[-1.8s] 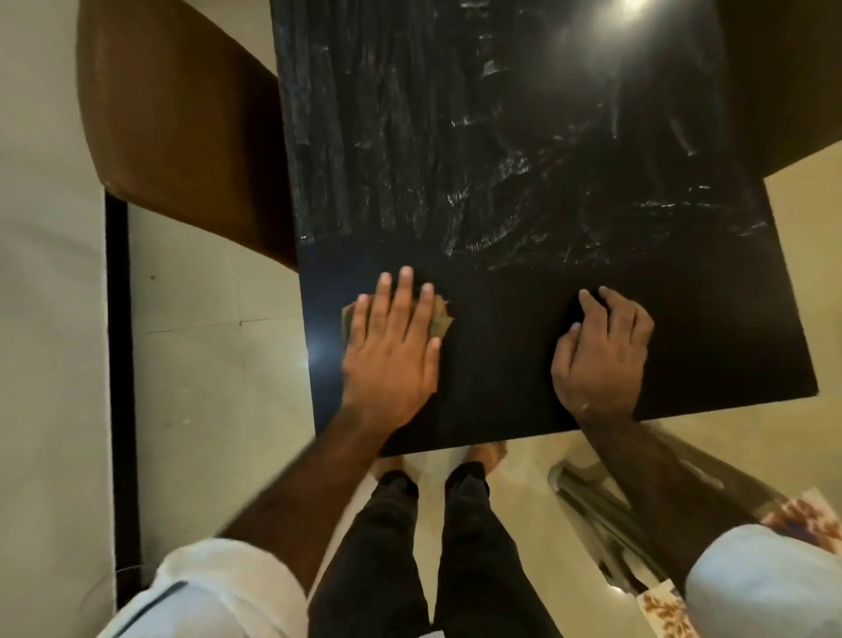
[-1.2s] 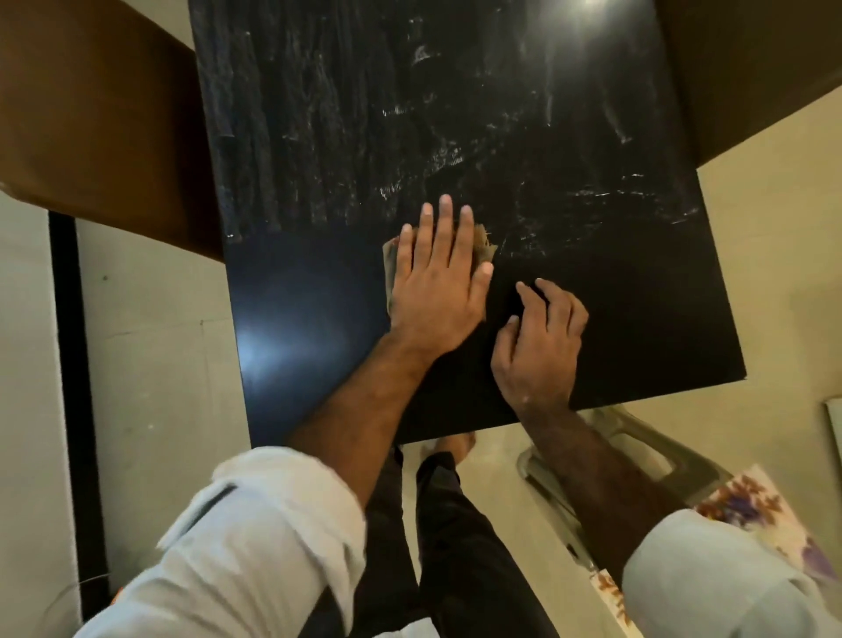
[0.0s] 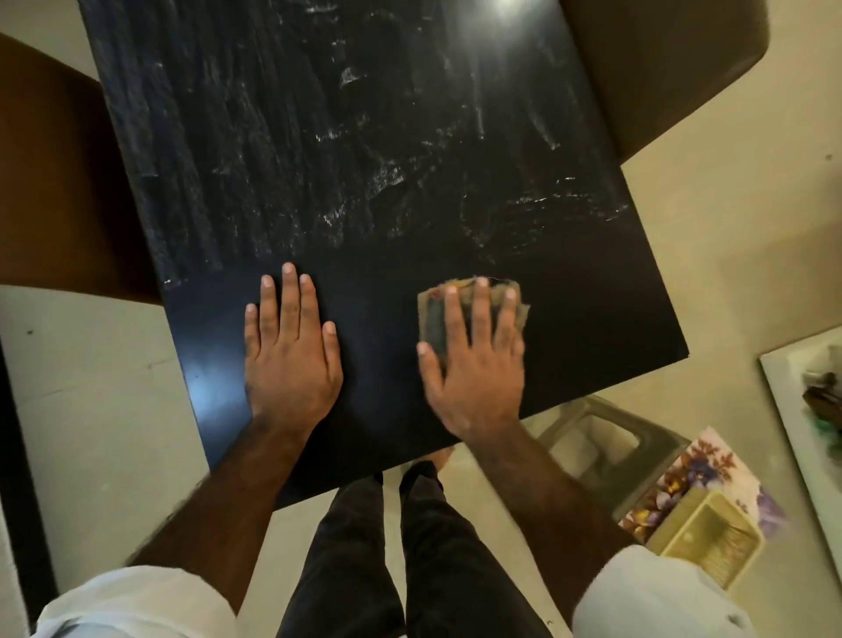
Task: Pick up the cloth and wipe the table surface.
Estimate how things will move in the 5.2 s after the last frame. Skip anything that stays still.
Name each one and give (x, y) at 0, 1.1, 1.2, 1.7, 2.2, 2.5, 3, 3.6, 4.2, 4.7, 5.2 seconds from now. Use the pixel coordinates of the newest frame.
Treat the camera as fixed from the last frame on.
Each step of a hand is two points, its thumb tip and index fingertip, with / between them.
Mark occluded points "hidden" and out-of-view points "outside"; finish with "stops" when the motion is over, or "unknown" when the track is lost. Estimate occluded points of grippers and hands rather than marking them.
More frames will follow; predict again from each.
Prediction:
folded brown and grey cloth: (472, 324) (510, 228) (536, 271) (564, 219) (601, 171) (593, 258) (490, 219) (442, 232) (465, 254) (348, 276) (223, 297)
left hand: (326, 319)/(293, 274) (419, 300)/(398, 249) (418, 299)/(396, 248) (418, 300)/(396, 250) (420, 298)/(397, 248) (420, 297)/(397, 247) (418, 300)/(397, 249) (318, 317)/(279, 272) (317, 316)/(277, 271) (368, 289)/(330, 229) (260, 293)/(223, 240)
right hand: (424, 344)/(460, 288) (463, 247)/(497, 192) (490, 285)/(526, 231) (515, 227)/(557, 177) (550, 170)/(595, 133) (545, 268)/(587, 219) (442, 240)/(472, 185) (391, 245)/(427, 194) (414, 258)/(453, 215) (446, 243)/(447, 217) (439, 248)/(450, 233)

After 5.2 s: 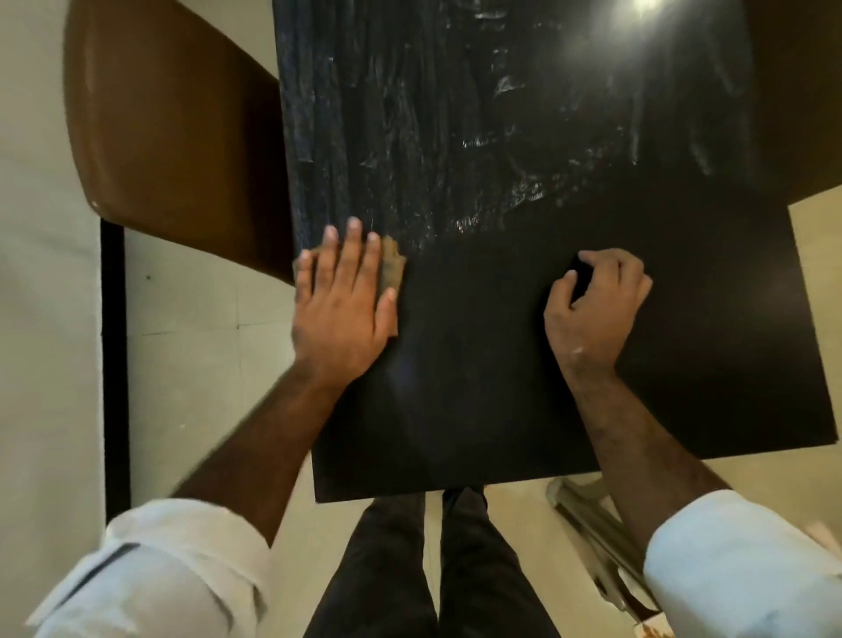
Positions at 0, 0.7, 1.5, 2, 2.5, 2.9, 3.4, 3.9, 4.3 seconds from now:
folded brown and grey cloth: (355, 285) (322, 243) (402, 249) (515, 251) (529, 157) (600, 215) (669, 260) (631, 194) (699, 152)
left hand: (391, 288)/(366, 232) (353, 240)/(321, 192) (441, 245)/(404, 199) (553, 267)/(549, 203) (571, 163)/(551, 105) (559, 188)/(544, 128) (503, 223)/(481, 169) (562, 199)/(544, 148) (559, 198)/(544, 145)
right hand: (574, 273)/(587, 258) (574, 271)/(585, 259) (586, 273)/(584, 263) (611, 265)/(635, 248) (605, 261)/(636, 246) (631, 235)/(668, 209) (612, 256)/(664, 214) (576, 216)/(604, 164) (638, 151)/(684, 107)

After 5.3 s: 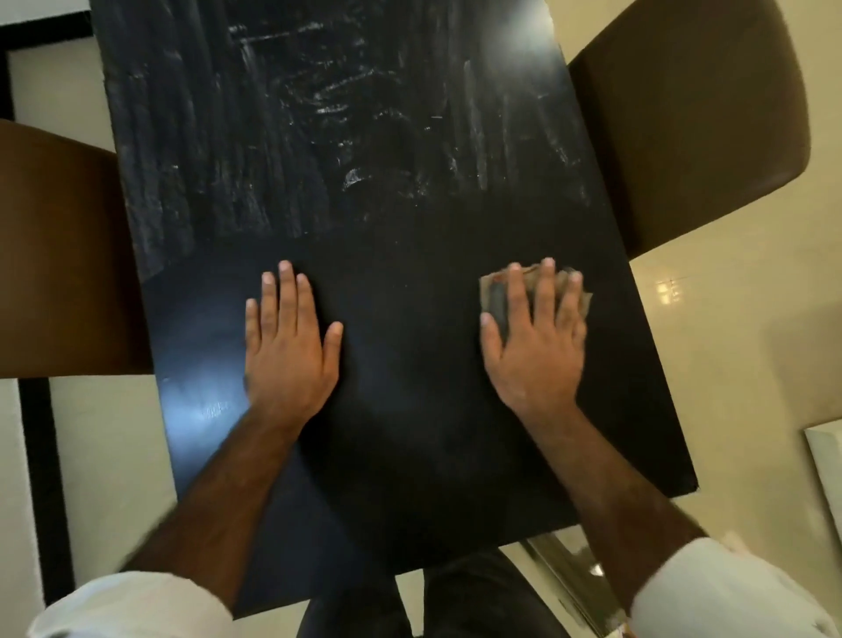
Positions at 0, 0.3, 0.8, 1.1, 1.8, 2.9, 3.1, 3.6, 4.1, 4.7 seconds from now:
folded brown and grey cloth: (533, 310) (475, 253) (557, 382) (439, 337) (381, 349) (204, 406) (155, 410) (154, 447) (49, 604) outside
left hand: (334, 324)/(295, 278) (307, 319)/(274, 276) (287, 331)/(265, 287) (283, 333)/(265, 285) (245, 413)/(212, 366) (132, 454)/(137, 405) (78, 446)/(124, 403) (150, 442)/(128, 437) (36, 587)/(22, 546) outside
right hand: (489, 319)/(525, 267) (426, 252)/(464, 206) (508, 370)/(558, 326) (393, 336)/(429, 286) (339, 346)/(374, 297) (168, 422)/(187, 360) (119, 439)/(133, 374) (254, 469)/(263, 410) (71, 592)/(94, 533) outside

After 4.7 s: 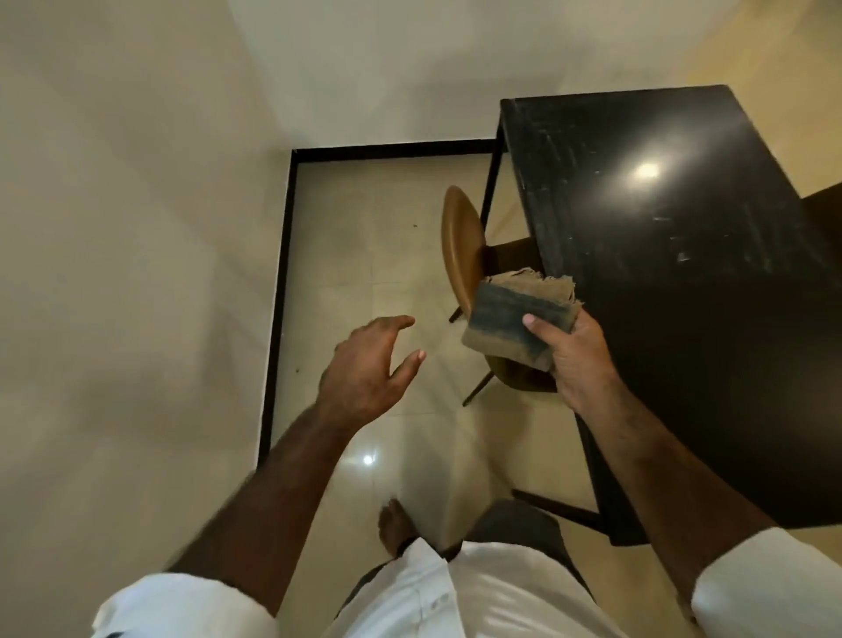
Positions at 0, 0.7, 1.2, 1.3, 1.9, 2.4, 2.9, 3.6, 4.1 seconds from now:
folded brown and grey cloth: (521, 318) (409, 154) (445, 75) (462, 70) (560, 142) (600, 229) (597, 253) (607, 279) (579, 267)
left hand: (422, 349)/(410, 315) (335, 166)/(331, 152) (398, 69)/(407, 64) (419, 69)/(430, 64) (546, 114)/(565, 115) (589, 154)/(622, 156) (597, 181)/(639, 175) stops
right hand: (525, 316)/(537, 290) (410, 152)/(423, 143) (446, 70)/(464, 67) (459, 60)/(483, 70) (560, 145)/(578, 145) (601, 223)/(613, 245) (599, 243)/(624, 266) (624, 261)/(633, 298) (594, 251)/(605, 286)

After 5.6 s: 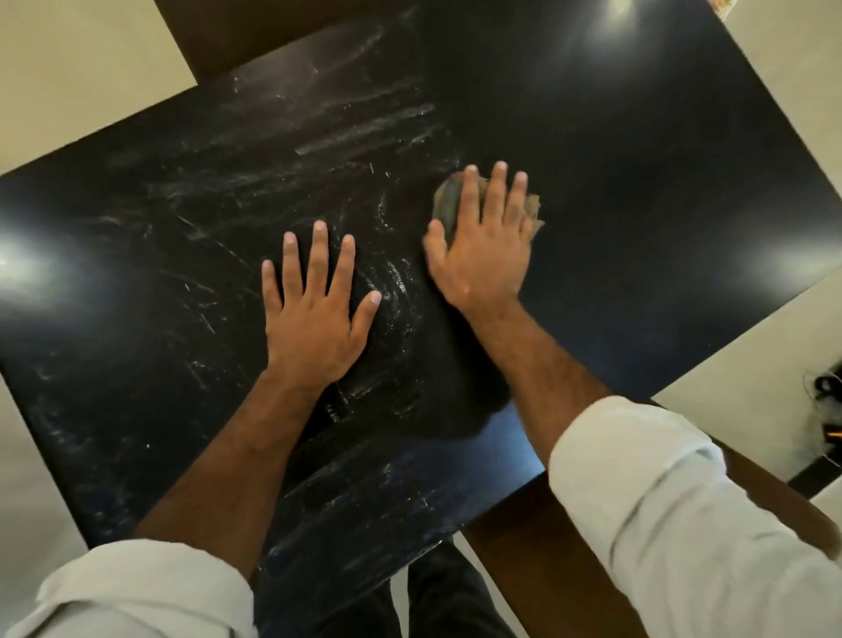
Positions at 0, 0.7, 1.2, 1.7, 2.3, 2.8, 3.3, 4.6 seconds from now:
folded brown and grey cloth: (484, 214) (452, 158) (479, 170) (422, 241) (421, 326) (343, 329) (415, 326) (378, 494)
left hand: (372, 293)/(341, 237) (346, 264)/(312, 215) (318, 221)/(285, 173) (319, 227)/(284, 178) (289, 309)/(262, 259) (267, 354)/(230, 303) (276, 411)/(243, 361) (275, 431)/(242, 377)
right hand: (438, 224)/(481, 172) (404, 162)/(448, 113) (436, 175)/(479, 127) (382, 262)/(405, 198) (379, 341)/(410, 281) (292, 348)/(330, 282) (362, 338)/(406, 285) (333, 537)/(347, 457)

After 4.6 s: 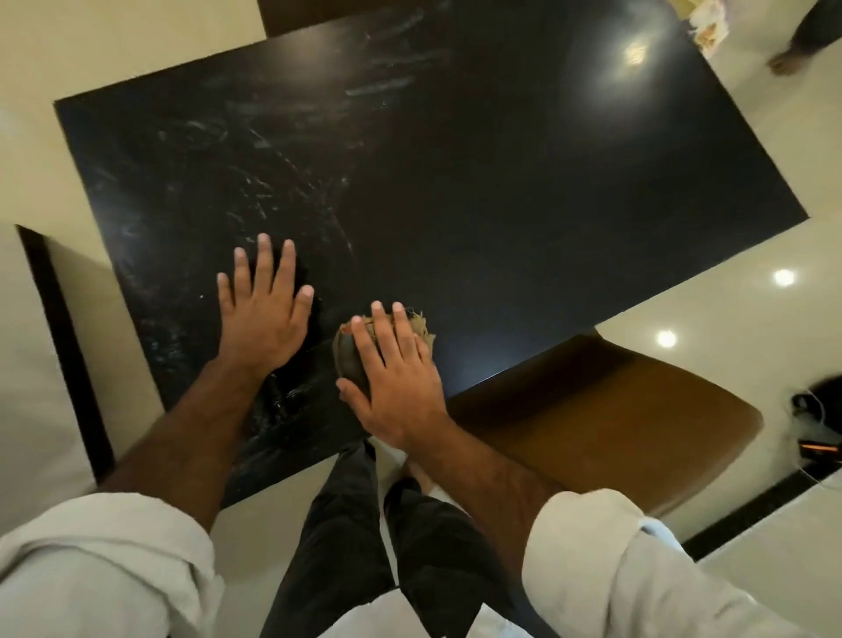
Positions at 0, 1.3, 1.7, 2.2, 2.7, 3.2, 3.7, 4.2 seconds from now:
folded brown and grey cloth: (383, 353) (380, 371) (346, 349) (333, 405) (327, 398) (338, 390) (179, 400) (224, 407)
left hand: (306, 288)/(285, 245) (419, 377)/(394, 324) (388, 344)/(349, 298) (369, 400)/(339, 353) (365, 399)/(333, 349) (378, 392)/(344, 339) (208, 383)/(155, 356) (263, 392)/(216, 353)
right hand: (342, 380)/(360, 319) (457, 284)/(453, 268) (460, 284)/(455, 261) (469, 282)/(465, 260) (413, 317)/(404, 291) stops

